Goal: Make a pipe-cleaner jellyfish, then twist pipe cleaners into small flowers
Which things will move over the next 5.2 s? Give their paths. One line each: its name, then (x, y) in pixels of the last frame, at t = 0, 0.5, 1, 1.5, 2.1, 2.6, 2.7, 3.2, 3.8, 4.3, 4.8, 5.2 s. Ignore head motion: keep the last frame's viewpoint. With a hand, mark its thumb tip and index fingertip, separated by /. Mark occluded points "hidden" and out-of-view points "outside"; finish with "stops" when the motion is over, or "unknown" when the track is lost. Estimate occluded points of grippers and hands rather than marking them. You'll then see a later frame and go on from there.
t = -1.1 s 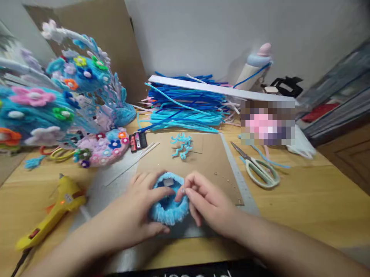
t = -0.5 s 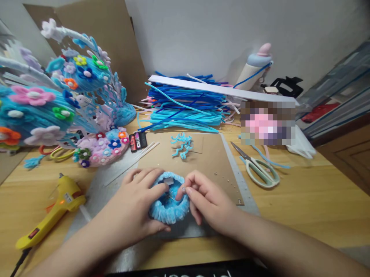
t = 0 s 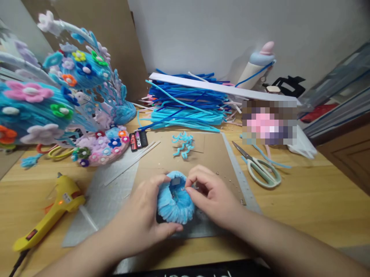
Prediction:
thin string of clear beads: (230, 182) (231, 183) (231, 182) (232, 182) (232, 181) (233, 180) (233, 180) (233, 181) (231, 181) (218, 175) (218, 172) (217, 171)
left hand: (177, 224)/(170, 182) (175, 224)/(173, 183) (174, 225)/(173, 183) (174, 223)/(174, 184) (175, 222)/(173, 181) (175, 220)/(172, 180) (175, 220)/(172, 181) (176, 220)/(172, 180) (169, 217)/(169, 175) (170, 222)/(174, 182) (168, 217)/(169, 176) (168, 218)/(169, 176)
right hand: (189, 189)/(188, 193) (183, 191)/(180, 192) (182, 191)/(181, 193) (179, 192)/(181, 195) (182, 190)/(178, 191) (178, 187)/(179, 189) (178, 187)/(179, 188) (173, 192)/(175, 189) (185, 185)/(175, 185) (179, 189)/(176, 190) (172, 192)/(173, 190) (172, 193)/(175, 190)

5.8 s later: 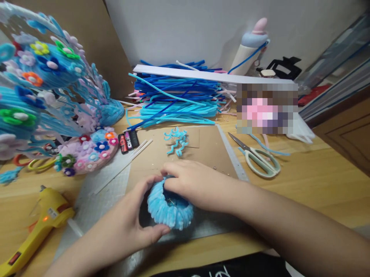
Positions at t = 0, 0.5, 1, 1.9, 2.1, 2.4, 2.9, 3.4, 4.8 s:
light blue pipe-cleaner jellyfish dome: (169, 206) (169, 207) (169, 207) (168, 203) (168, 203) (172, 215) (176, 222) (152, 177) (156, 178)
thin string of clear beads: (214, 168) (215, 168) (215, 168) (203, 215) stops
left hand: (165, 223)/(164, 179) (166, 223)/(164, 179) (166, 225)/(163, 179) (160, 228)/(158, 190) (157, 231)/(153, 188) (158, 250)/(155, 193) (166, 264)/(158, 204) (157, 196)/(138, 179) (155, 197)/(151, 181)
right hand: (169, 191)/(168, 191) (168, 194)/(169, 192) (167, 195)/(169, 191) (184, 161)/(178, 163) (179, 165)/(173, 167) (178, 158)/(167, 159) (169, 160)/(159, 167) (197, 153)/(190, 152) (215, 197)/(216, 201)

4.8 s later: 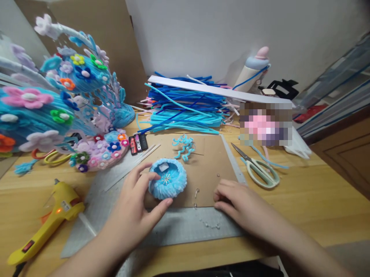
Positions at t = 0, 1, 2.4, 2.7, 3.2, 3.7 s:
light blue pipe-cleaner jellyfish dome: (168, 178) (178, 188) (176, 188) (176, 208) (175, 220) (174, 221)
thin string of clear beads: (201, 219) (206, 218) (208, 216) (215, 228) (217, 237) (223, 228)
left hand: (165, 196)/(162, 181) (159, 203)/(178, 203) (173, 209)/(173, 186) (170, 234)/(172, 211) (172, 250)/(163, 201) (172, 256)/(147, 193)
right hand: (218, 201)/(219, 205) (195, 178)/(189, 176) (193, 185)/(184, 183) (197, 206)/(189, 210) (197, 213)/(191, 217) (203, 197)/(197, 188)

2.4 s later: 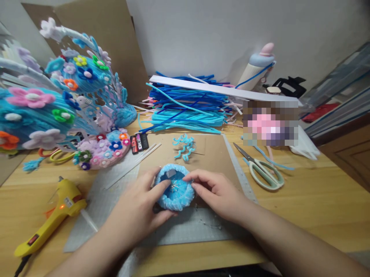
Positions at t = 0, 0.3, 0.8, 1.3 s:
light blue pipe-cleaner jellyfish dome: (175, 187) (174, 207) (172, 219) (172, 221)
thin string of clear beads: (206, 217) (212, 230) (214, 239) (219, 229)
left hand: (171, 208)/(172, 185) (168, 233)/(171, 210) (170, 249)/(161, 200) (169, 255)/(145, 191)
right hand: (192, 185)/(183, 183) (196, 206)/(188, 210) (196, 213)/(189, 217) (200, 197)/(195, 187)

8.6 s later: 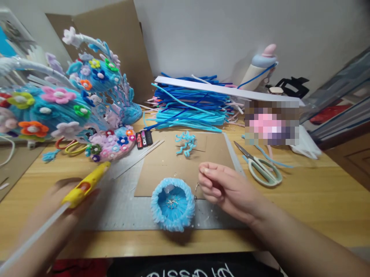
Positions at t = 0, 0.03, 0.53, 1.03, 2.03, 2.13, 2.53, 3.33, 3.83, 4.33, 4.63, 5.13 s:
yellow hot glue gun: (87, 187) (85, 186) (96, 188) (87, 199) (67, 200) stops
thin string of clear beads: (197, 192) (198, 193) (199, 195) (197, 206) (184, 205) (182, 207) (179, 211) hidden hidden hidden hidden hidden
left hand: (93, 193)/(91, 189) (90, 191)/(88, 188) (91, 196)/(90, 183) (88, 207)/(83, 204) (180, 228)/(166, 183) (181, 230)/(167, 184) (181, 230)/(169, 186) (180, 231)/(169, 188) (179, 230)/(169, 188) (179, 228)/(169, 188) (179, 229)/(168, 186) (179, 228)/(166, 186)
right hand: (202, 171)/(207, 178) (202, 170)/(207, 178) (203, 169)/(207, 175) (201, 169)/(205, 176) (192, 200)/(189, 204) (188, 203)/(186, 207) (180, 208)/(183, 211) (173, 210)/(178, 208) (173, 213)/(175, 207) (173, 211)/(175, 207) (178, 206)/(177, 205) (182, 221)/(180, 212)

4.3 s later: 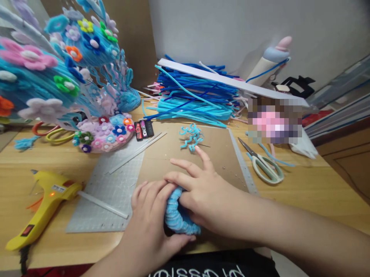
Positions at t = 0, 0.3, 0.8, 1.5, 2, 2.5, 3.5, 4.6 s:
light blue pipe-cleaner jellyfish dome: (180, 211) (181, 207) (182, 203) (180, 204) (178, 205) (178, 205) (183, 203) (185, 212)
right hand: (182, 211)/(183, 206) (189, 206)/(186, 204) (198, 224)/(193, 213) (185, 208)/(189, 207) (183, 208)/(189, 209) (182, 208)/(189, 209) (194, 197)/(190, 200) (223, 244)/(218, 251)

